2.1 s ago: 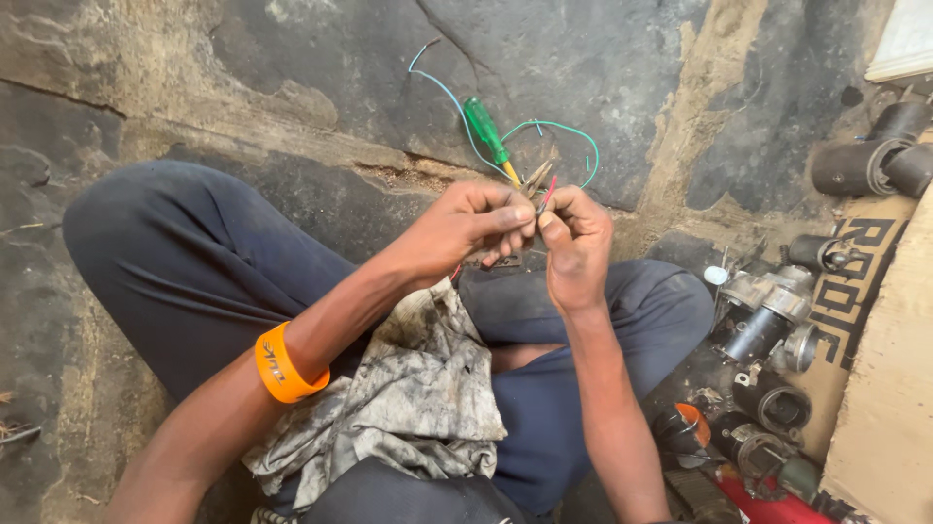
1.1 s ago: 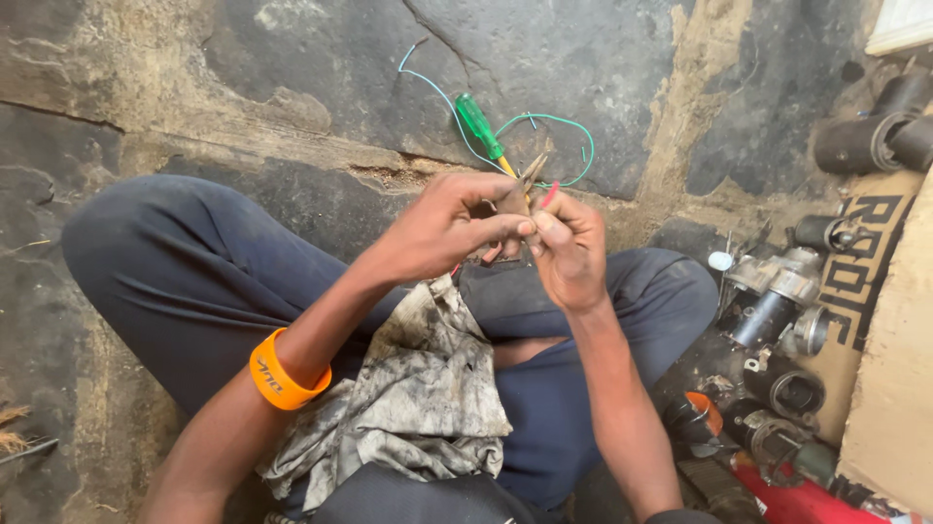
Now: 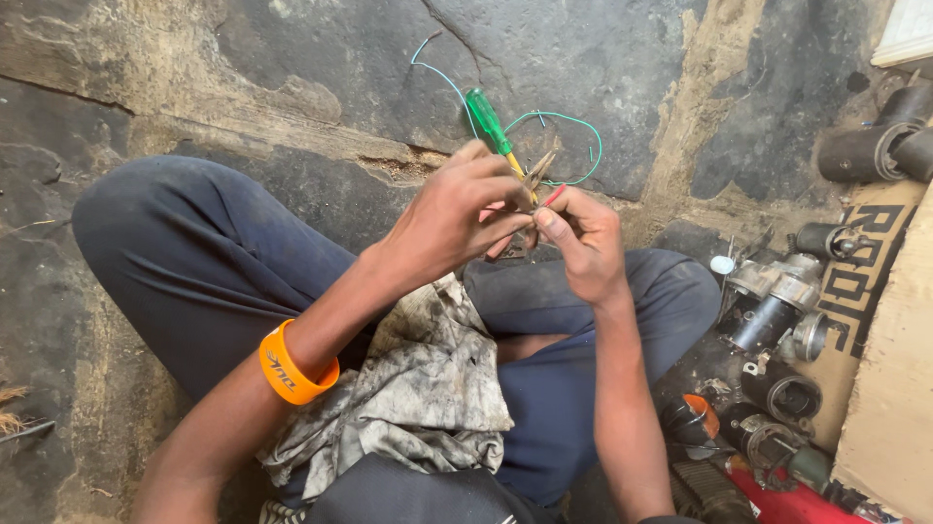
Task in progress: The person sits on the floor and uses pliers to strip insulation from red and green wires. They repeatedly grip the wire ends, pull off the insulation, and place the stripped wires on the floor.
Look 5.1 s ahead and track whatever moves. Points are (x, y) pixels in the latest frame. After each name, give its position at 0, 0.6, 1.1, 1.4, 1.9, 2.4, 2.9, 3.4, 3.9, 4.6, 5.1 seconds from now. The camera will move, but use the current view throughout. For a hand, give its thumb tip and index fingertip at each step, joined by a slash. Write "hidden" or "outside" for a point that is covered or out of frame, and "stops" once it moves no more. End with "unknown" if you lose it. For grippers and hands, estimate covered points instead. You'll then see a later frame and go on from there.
red wire: (554, 196) (470, 272) (476, 289) (473, 292) (454, 266) (463, 269) (457, 258) (457, 258) (462, 263) (460, 270) (455, 272)
left hand: (525, 223)/(515, 209) (542, 218)/(535, 232) (535, 238)/(536, 245) (530, 219)/(534, 234) (526, 209)/(515, 224) (517, 173)/(521, 197) (518, 184)/(518, 188) (513, 182)/(516, 189) (519, 175)/(519, 196) (520, 165)/(517, 203) (511, 223)/(509, 210)
right hand: (545, 212)/(540, 224) (566, 213)/(556, 228) (560, 227)/(551, 240) (560, 217)/(546, 226) (540, 205)/(529, 219) (540, 186)/(533, 201) (537, 185)/(521, 201) (531, 188)/(515, 205) (524, 192)/(512, 212) (534, 202)/(527, 224) (538, 207)/(533, 234)

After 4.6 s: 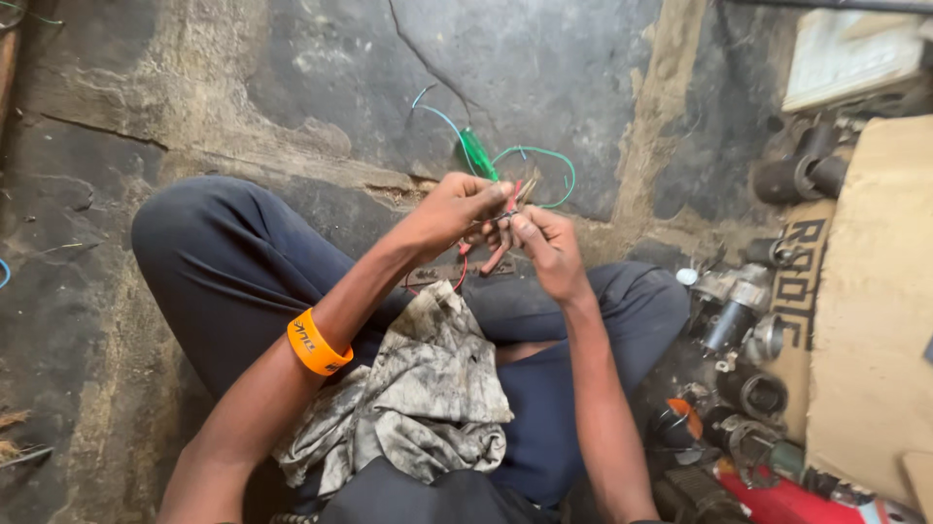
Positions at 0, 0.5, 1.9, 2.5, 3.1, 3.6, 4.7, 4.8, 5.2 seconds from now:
red wire: (458, 281) (455, 279) (500, 311) (449, 391) (363, 286) (363, 272) (355, 274) stops
left hand: (508, 186)/(506, 219) (504, 232)/(501, 222) (520, 214)/(512, 212) (514, 206)/(507, 210) (532, 230)/(521, 243) (516, 253)/(517, 266) (502, 206)/(499, 226) stops
right hand: (520, 220)/(515, 240) (525, 222)/(521, 246) (548, 207)/(531, 204) (547, 204)/(539, 201) (576, 200)/(565, 199) (651, 191)/(647, 189) (587, 203)/(582, 194) (582, 205)/(580, 194) (573, 210)/(574, 201)

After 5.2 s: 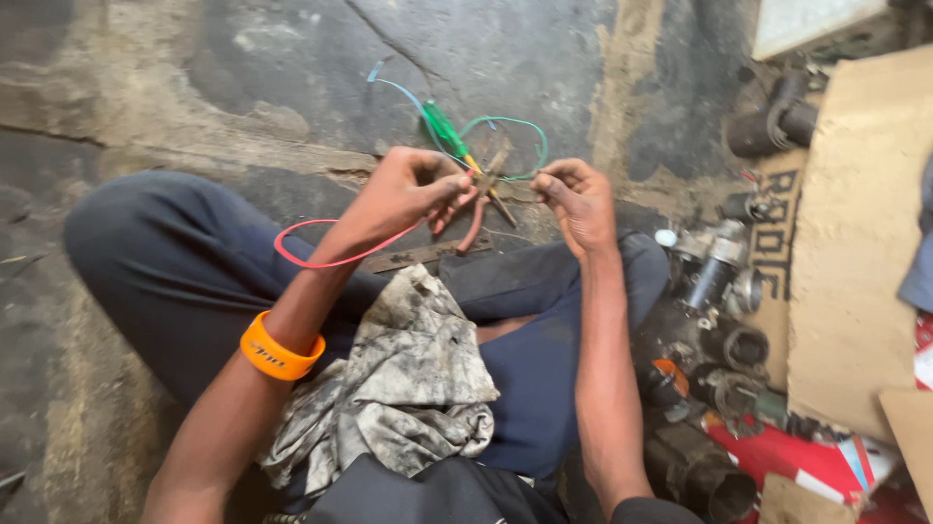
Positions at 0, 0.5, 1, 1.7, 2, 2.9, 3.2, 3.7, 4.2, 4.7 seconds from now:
red wire: (318, 265) (313, 270) (320, 258) (332, 261) (347, 274) (364, 283) (363, 281) (360, 282) (363, 272) (362, 270)
left hand: (468, 180)/(465, 201) (464, 184)/(465, 199) (459, 171)/(462, 186) (468, 188)/(461, 188) (466, 201)/(456, 204) (476, 203)/(471, 198) stops
right hand: (543, 178)/(544, 168) (551, 163)/(542, 183) (514, 198)/(530, 197) (611, 157)/(584, 148) (516, 171)/(489, 169) (487, 207)/(482, 206) (483, 209)/(482, 205) (480, 215)/(481, 198) (506, 176)/(506, 190) (504, 208)/(497, 188)

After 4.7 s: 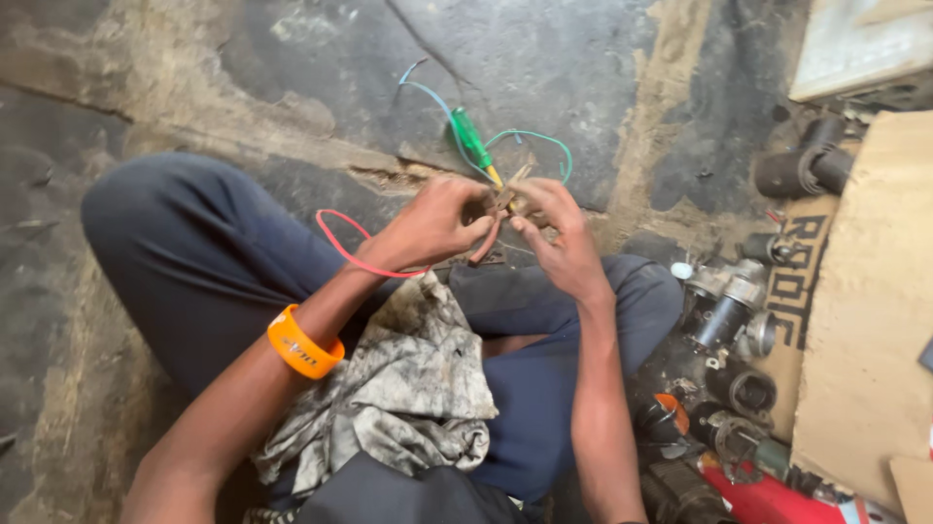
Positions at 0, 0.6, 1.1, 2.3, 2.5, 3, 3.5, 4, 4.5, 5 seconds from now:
red wire: (373, 271) (381, 262) (378, 237) (390, 177) (412, 165) (401, 164) (396, 175) (388, 157) (400, 152) (405, 150)
red-handled pliers: (500, 204) (500, 204) (500, 204) (500, 204) (500, 204) (500, 204) (514, 223) (474, 212) (484, 208) (489, 204)
left hand: (493, 217)/(487, 211) (489, 207)/(474, 206) (485, 184)/(492, 187) (496, 216)/(488, 219) (494, 209)/(493, 206) (474, 178)/(477, 176) (476, 183)/(474, 176) (471, 171)/(464, 169) (475, 188)/(466, 188) (478, 191)/(475, 187)
right hand: (523, 223)/(518, 202) (545, 199)/(539, 219) (685, 183)/(672, 173) (505, 184)/(496, 205) (527, 184)/(519, 210) (506, 202)/(512, 220) (504, 212)/(496, 225) (474, 242)/(461, 208) (484, 239)/(483, 197) (489, 236)/(481, 215)

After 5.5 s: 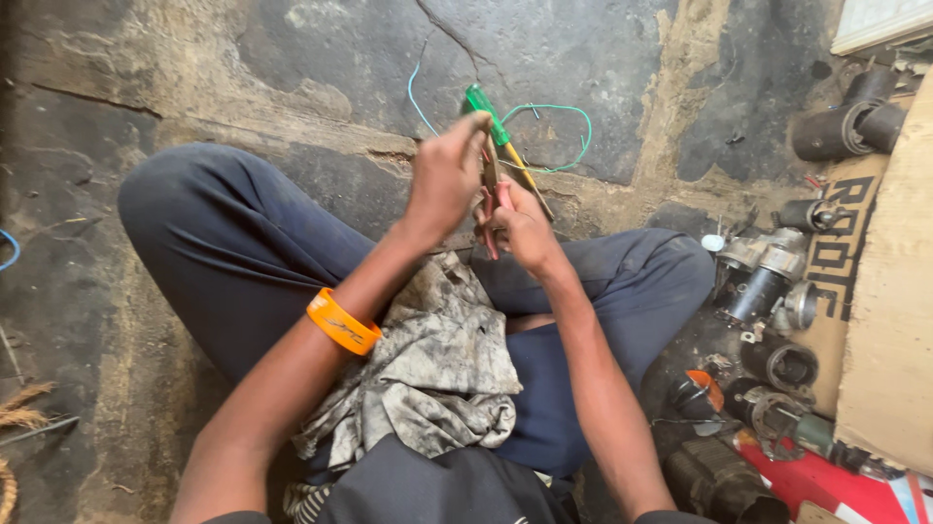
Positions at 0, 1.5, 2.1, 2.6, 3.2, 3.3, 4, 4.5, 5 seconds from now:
red wire: hidden (484, 168) (479, 144) (482, 137) (482, 143) (481, 144) (481, 150) stops
red-handled pliers: (491, 180) (507, 179) (518, 180) (512, 184) (505, 180) (507, 176) (508, 179) (505, 174) (523, 171)
left hand: (484, 139)/(491, 112) (500, 177)/(485, 172) (490, 160)/(482, 145) (478, 139)/(479, 102) (490, 166)/(494, 112) (491, 165)/(494, 108) (497, 164)/(498, 138) (494, 164)/(498, 117) (447, 99)/(471, 97)
right hand: (496, 218)/(482, 192) (508, 218)/(495, 187) (518, 212)/(507, 183) (518, 217)/(507, 193) (502, 203)/(497, 175) (502, 201)/(498, 177) (496, 189)/(490, 176) (498, 194)/(490, 179) (505, 184)/(500, 183)

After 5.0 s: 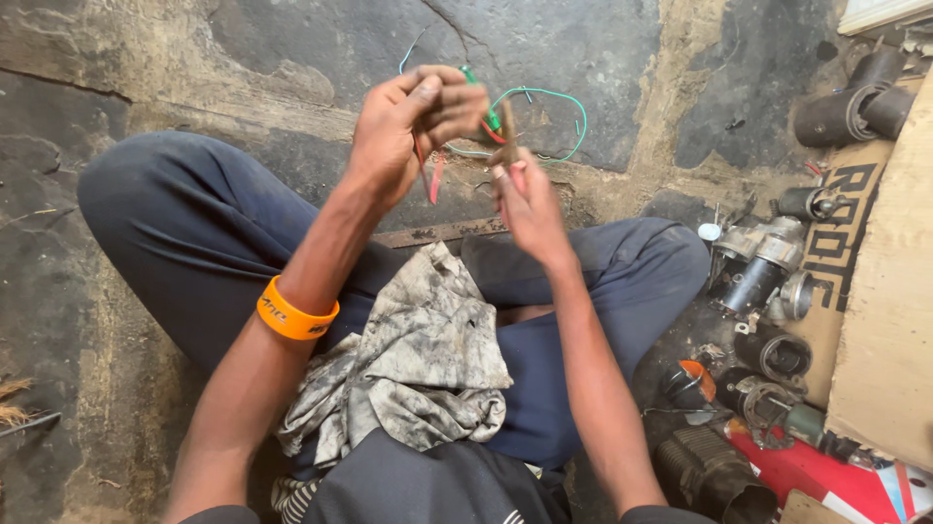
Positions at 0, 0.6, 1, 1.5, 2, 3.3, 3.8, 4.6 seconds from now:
red wire: (466, 137) (389, 180) (423, 227) (415, 233) (408, 212) (363, 158) stops
red-handled pliers: (512, 159) (506, 169) (515, 202) (527, 197) (508, 184) (506, 163) stops
left hand: (431, 81)/(458, 78) (484, 162)/(481, 161) (480, 204)/(482, 213) (479, 214)/(476, 225) (478, 151)/(479, 114) (492, 150)/(490, 150) (490, 151)/(490, 146) (487, 150)/(482, 151)
right hand: (494, 171)/(490, 170) (494, 185)/(494, 177) (501, 217)/(513, 228) (522, 204)/(508, 204) (501, 205)/(495, 193) (495, 178)/(494, 157) (496, 176)/(499, 147) (497, 180)/(497, 156)

